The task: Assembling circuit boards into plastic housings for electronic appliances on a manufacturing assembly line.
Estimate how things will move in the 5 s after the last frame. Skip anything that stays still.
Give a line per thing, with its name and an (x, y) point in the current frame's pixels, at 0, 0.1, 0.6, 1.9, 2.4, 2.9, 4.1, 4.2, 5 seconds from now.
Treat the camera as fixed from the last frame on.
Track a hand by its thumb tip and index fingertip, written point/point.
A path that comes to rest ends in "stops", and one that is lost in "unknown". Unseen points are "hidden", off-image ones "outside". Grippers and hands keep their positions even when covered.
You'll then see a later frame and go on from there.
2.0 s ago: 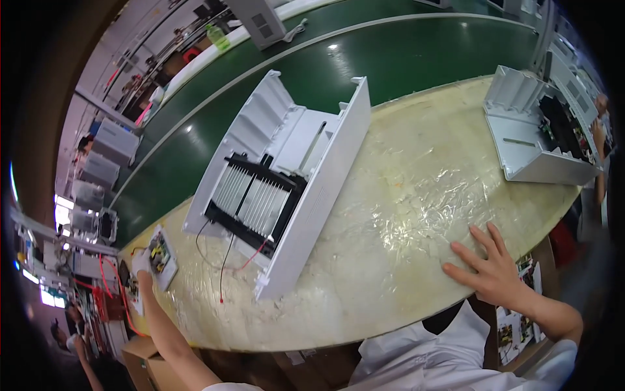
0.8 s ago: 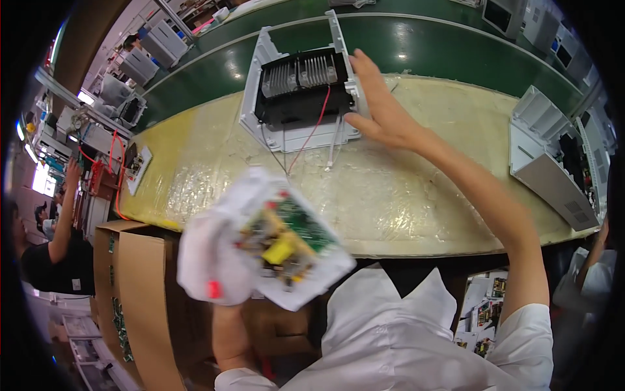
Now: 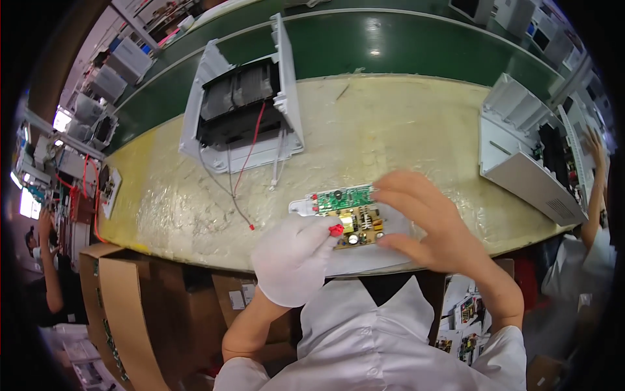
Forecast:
circuit boards on white plate: (350, 225) (349, 223) (334, 229) (343, 228) (345, 227) (350, 229) (317, 236) stops
left hand: (326, 234)/(329, 223) (329, 235)/(335, 223) (305, 219)/(307, 210) (295, 216)/(300, 207) (307, 209)/(307, 206) (272, 218)/(279, 205) (267, 213)/(266, 208) (266, 215)/(266, 211) (274, 216)/(274, 214)
right hand: (384, 246)/(376, 198) (370, 248)/(371, 213) (337, 240)/(332, 213) (367, 252)/(362, 203) (373, 252)/(364, 207) (380, 249)/(370, 208) (295, 214)/(287, 192) (318, 230)/(306, 191) (335, 260)/(325, 210)

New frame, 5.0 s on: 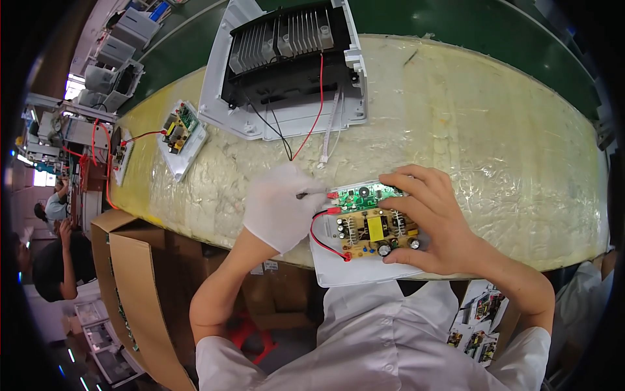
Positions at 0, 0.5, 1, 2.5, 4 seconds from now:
circuit boards on white plate: (371, 231) (372, 227) (369, 242) (396, 244) (389, 249)
left hand: (320, 199)/(320, 197) (282, 169)/(280, 159) (297, 122)/(298, 132) (332, 211)/(338, 205) (378, 276)/(387, 234)
right hand: (389, 261)/(388, 203) (389, 260)/(391, 206) (388, 266)/(384, 219) (419, 266)/(418, 220) (385, 174)/(380, 163)

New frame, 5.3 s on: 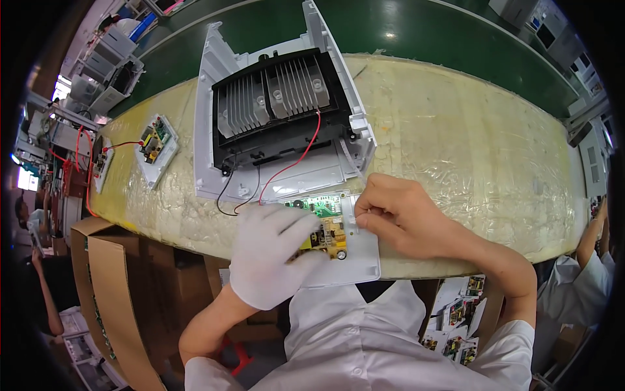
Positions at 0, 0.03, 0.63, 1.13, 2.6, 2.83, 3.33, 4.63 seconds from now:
left hand: (320, 259)/(315, 222) (323, 254)/(321, 221) (323, 227)/(324, 210) (308, 263)/(314, 225) (327, 211)/(326, 204) (327, 213)/(325, 209) (326, 212)/(326, 199) (298, 260)/(307, 229)
right hand: (364, 220)/(366, 216) (362, 221)/(364, 217) (361, 214)/(357, 204) (363, 209)/(355, 200) (351, 205)/(343, 194) (354, 206)/(346, 197) (352, 206)/(349, 200) (370, 216)/(354, 208)

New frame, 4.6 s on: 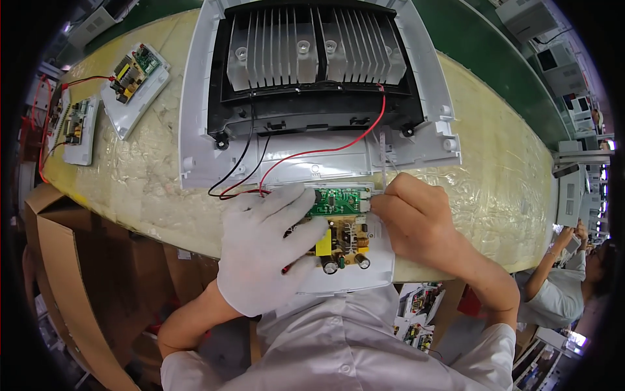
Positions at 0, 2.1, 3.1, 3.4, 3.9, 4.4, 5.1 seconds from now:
white plastic housing with heat sink: hidden hidden outside (140, 1) outside (420, 52) (314, 26)
left hand: (298, 257)/(316, 223) (471, 170)/(507, 152) outside (124, 19)/(116, 18) outside (269, 154)/(264, 144) (112, 69)/(115, 67)
right hand: (386, 213)/(376, 204) (557, 281)/(572, 266) (406, 274)/(409, 250) (407, 256)/(398, 235) (396, 275)/(391, 253) (441, 185)/(464, 133) (373, 69)/(391, 86)

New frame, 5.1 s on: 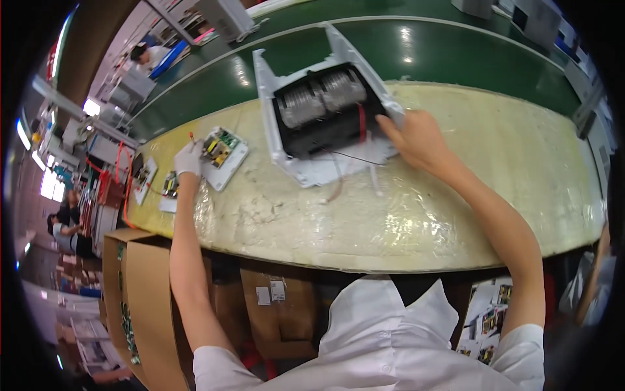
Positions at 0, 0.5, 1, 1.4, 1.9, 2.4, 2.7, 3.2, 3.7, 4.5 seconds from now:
circuit boards on white plate: (221, 155) (265, 232) (429, 227) (425, 219) (425, 219) (420, 228) (419, 227) (419, 227) (420, 226) (425, 238)
left hand: (200, 142)/(201, 141) (191, 211)/(197, 209) (405, 244)/(407, 232) (410, 244)/(426, 228) (390, 226)/(394, 219) (375, 211)/(380, 205) (374, 211)/(381, 206) (378, 210)/(381, 209) (379, 201)/(381, 199) (376, 173)/(375, 171)
right hand: (379, 120)/(398, 128) (435, 177)/(431, 154) (442, 252)/(447, 207) (434, 247)/(443, 232) (420, 237)/(420, 218) (439, 251)/(436, 209) (438, 250)/(436, 209) (437, 251)/(436, 211) (440, 251)/(438, 209) (441, 261)/(441, 221)

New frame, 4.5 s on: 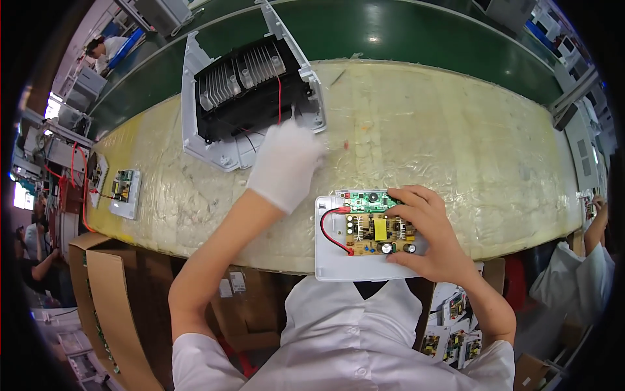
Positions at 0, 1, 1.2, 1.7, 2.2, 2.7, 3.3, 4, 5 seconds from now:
circuit boards on white plate: (373, 233) (342, 246) (342, 246) (342, 246) (342, 243) (341, 244) (343, 235) (351, 240) (350, 247)
left hand: (313, 162)/(312, 159) (288, 215)/(288, 208) (290, 218)/(289, 212) (293, 215)/(294, 209) (296, 213)/(290, 215) (297, 216)/(296, 214) (301, 199)/(304, 193) (258, 194)/(264, 210) (299, 223)/(303, 217)
right hand: (394, 257)/(391, 215) (316, 221)/(307, 210) (327, 226)/(326, 211) (319, 222)/(317, 210) (359, 269)/(358, 216) (358, 271)/(361, 223) (357, 266)/(363, 218) (368, 259)/(371, 205) (321, 229)/(324, 226)

